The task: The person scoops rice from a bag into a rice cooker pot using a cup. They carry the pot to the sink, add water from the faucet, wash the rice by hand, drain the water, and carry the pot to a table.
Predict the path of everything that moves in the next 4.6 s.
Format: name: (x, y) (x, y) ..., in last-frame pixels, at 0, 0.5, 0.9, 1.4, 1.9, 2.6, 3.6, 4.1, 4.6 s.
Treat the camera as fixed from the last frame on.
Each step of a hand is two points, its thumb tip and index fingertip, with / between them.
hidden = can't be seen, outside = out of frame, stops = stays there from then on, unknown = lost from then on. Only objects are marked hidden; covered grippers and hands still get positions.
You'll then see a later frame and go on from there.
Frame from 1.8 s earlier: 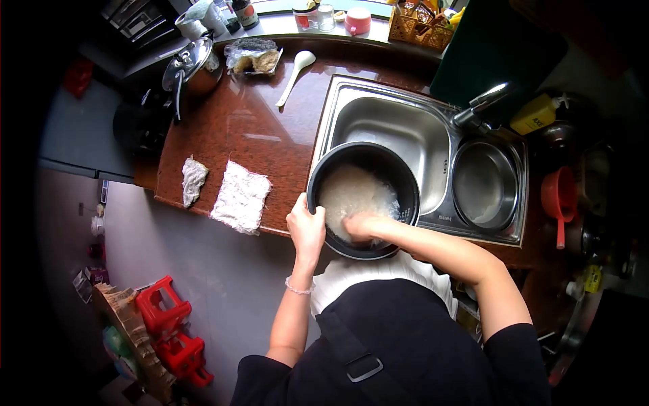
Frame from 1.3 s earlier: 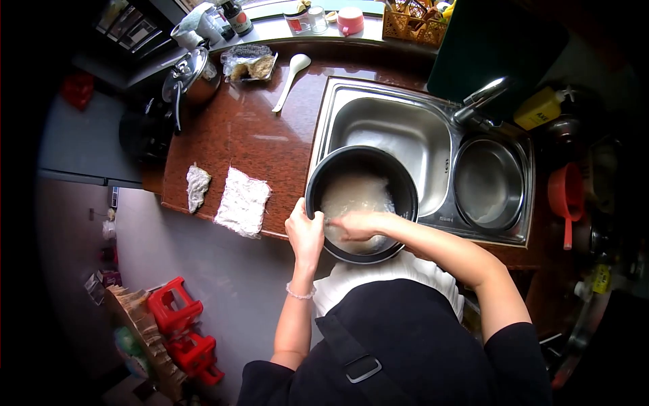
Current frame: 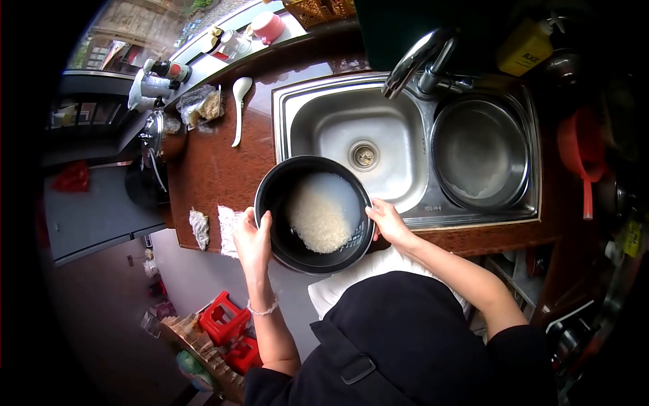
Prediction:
black rice cooker inner pot: (314, 215) (303, 238) (305, 241) (304, 234) (305, 233) (307, 231) (314, 232) (317, 229) (320, 229)
left hand: (267, 213)/(266, 214) (254, 230)/(250, 241) (255, 228)/(253, 230) (266, 221)/(269, 234) (277, 219)/(272, 234) (285, 214)/(278, 228) (291, 210)/(283, 225) (297, 208)/(288, 221) (299, 206)/(293, 223)
right hand: (367, 208)/(361, 207) (350, 225)/(345, 229) (351, 228)/(349, 234) (350, 224)/(347, 231) (330, 191)/(329, 198) (328, 192)/(330, 197) (356, 214)/(353, 209) stops

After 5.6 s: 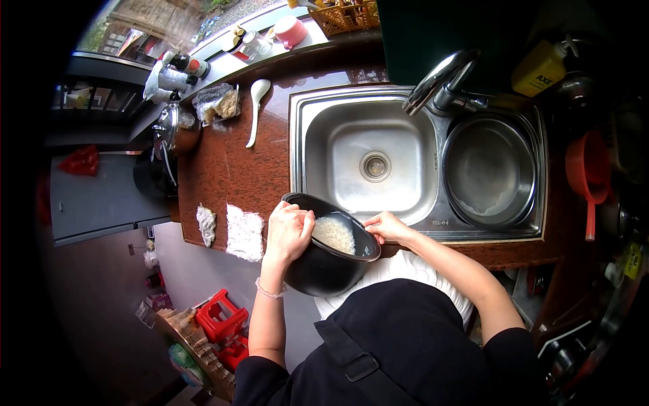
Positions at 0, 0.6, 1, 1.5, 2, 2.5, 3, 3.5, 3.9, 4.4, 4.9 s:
black rice cooker inner pot: (329, 244) (331, 242) (331, 242) (330, 242) (333, 242) (333, 241) (331, 243) (340, 205) (373, 201) (379, 179) (383, 158)
right hand: (367, 229)/(363, 227) (368, 230)/(364, 229) (368, 229)/(363, 230) (368, 229)/(363, 229) (369, 229)/(364, 228) (368, 228)/(364, 227) (369, 227)/(363, 225) (394, 199)/(388, 189) (411, 192)/(419, 190) (423, 160)/(428, 161) (496, 122)/(490, 97)

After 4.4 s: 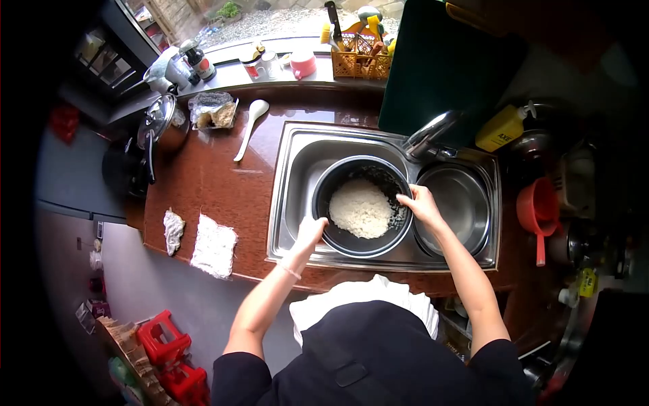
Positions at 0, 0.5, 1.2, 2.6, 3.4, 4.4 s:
black rice cooker inner pot: (362, 207) (367, 190) (357, 191) (356, 175) (365, 201) (363, 195)
left hand: (325, 220)/(325, 225) (332, 189)/(328, 196) (327, 156)/(321, 158) (326, 141)/(328, 133) (323, 199)/(322, 195) (321, 193)/(316, 202)
right hand: (403, 193)/(407, 195) (463, 168)/(460, 149) (381, 218)/(379, 220) (384, 199)/(383, 198) (405, 190)/(406, 176) (408, 201)/(411, 182)

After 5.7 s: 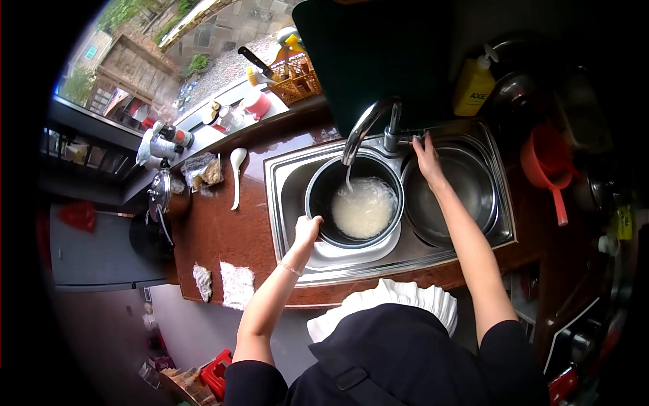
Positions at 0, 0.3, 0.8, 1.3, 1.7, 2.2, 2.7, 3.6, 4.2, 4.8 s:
black rice cooker inner pot: (354, 200) (343, 222) (313, 258) (301, 283) (302, 291) (286, 298) (253, 276) (233, 248) (225, 258) (232, 272)
left hand: (320, 219)/(320, 226) (305, 235)/(305, 239) (279, 271)/(280, 278) (268, 296)/(270, 298) (272, 305)/(274, 304) (256, 309)/(258, 310) (230, 289)/(232, 291) (206, 259)/(204, 262) (207, 268)/(211, 270) (213, 284)/(213, 280)
right hand: (414, 139)/(424, 132) (384, 214)/(393, 213) (352, 249)/(358, 247) (338, 280)/(344, 276) (334, 287)/(335, 279) (318, 293)/(319, 286) (277, 269)/(279, 264) (324, 225)/(323, 218) (241, 247)/(247, 247) (251, 264)/(256, 262)

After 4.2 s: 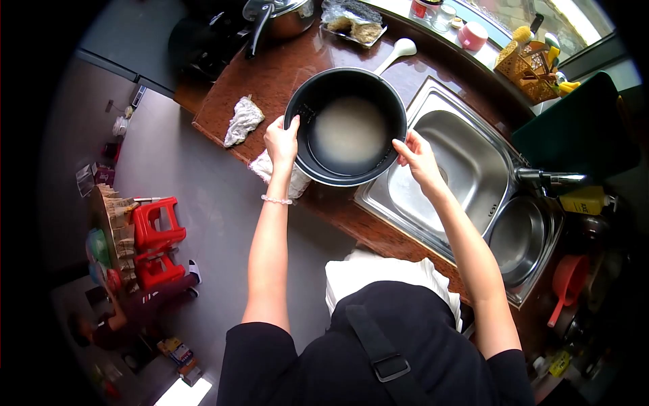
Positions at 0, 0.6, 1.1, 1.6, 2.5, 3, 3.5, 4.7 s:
black rice cooker inner pot: (345, 127) (348, 152) (368, 171) (404, 200) (396, 193) (375, 198) (364, 200) (338, 150)
left hand: (297, 115)/(295, 121) (294, 141)/(294, 135) (319, 136)/(323, 142) (380, 148)/(379, 162) (339, 182)/(339, 167) (319, 189)/(321, 177) (307, 191)/(311, 181) (285, 152)/(287, 139)
right hand: (394, 138)/(397, 143) (400, 168)/(402, 170) (438, 189)/(418, 194) (450, 229)/(433, 229) (456, 220)/(443, 224) (439, 218)/(426, 219) (423, 213)/(413, 219) (392, 151)/(387, 160)

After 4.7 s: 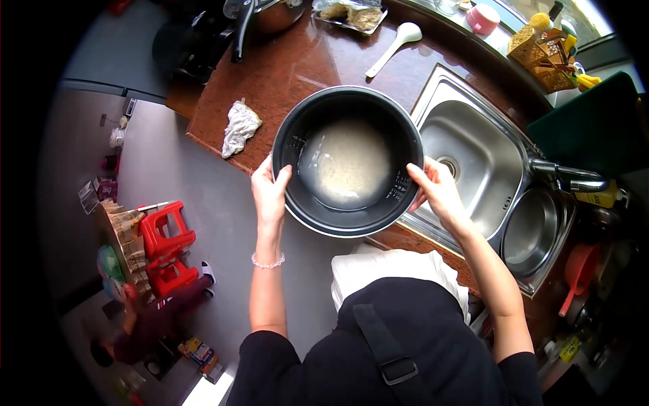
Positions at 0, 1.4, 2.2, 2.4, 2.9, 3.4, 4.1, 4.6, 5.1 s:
black rice cooker inner pot: (348, 161) (349, 114) (349, 114) (349, 114) (349, 114) (351, 117) (341, 130) (342, 136) (353, 135)
left hand: (288, 169)/(289, 154) (272, 123)/(278, 136) (324, 326)/(329, 328) (305, 298)/(309, 300) (226, 218)/(231, 220) (283, 132)/(288, 133) (289, 116)/(292, 113) (285, 123)/(284, 126) (243, 239)/(242, 221)
right hand: (409, 164)/(403, 172) (473, 146)/(459, 148) (448, 236)/(449, 225) (424, 200)/(422, 189) (412, 203)/(426, 185) (410, 132)/(414, 123) (395, 137)/(407, 122) (392, 141)/(404, 128) (429, 201)/(436, 188)

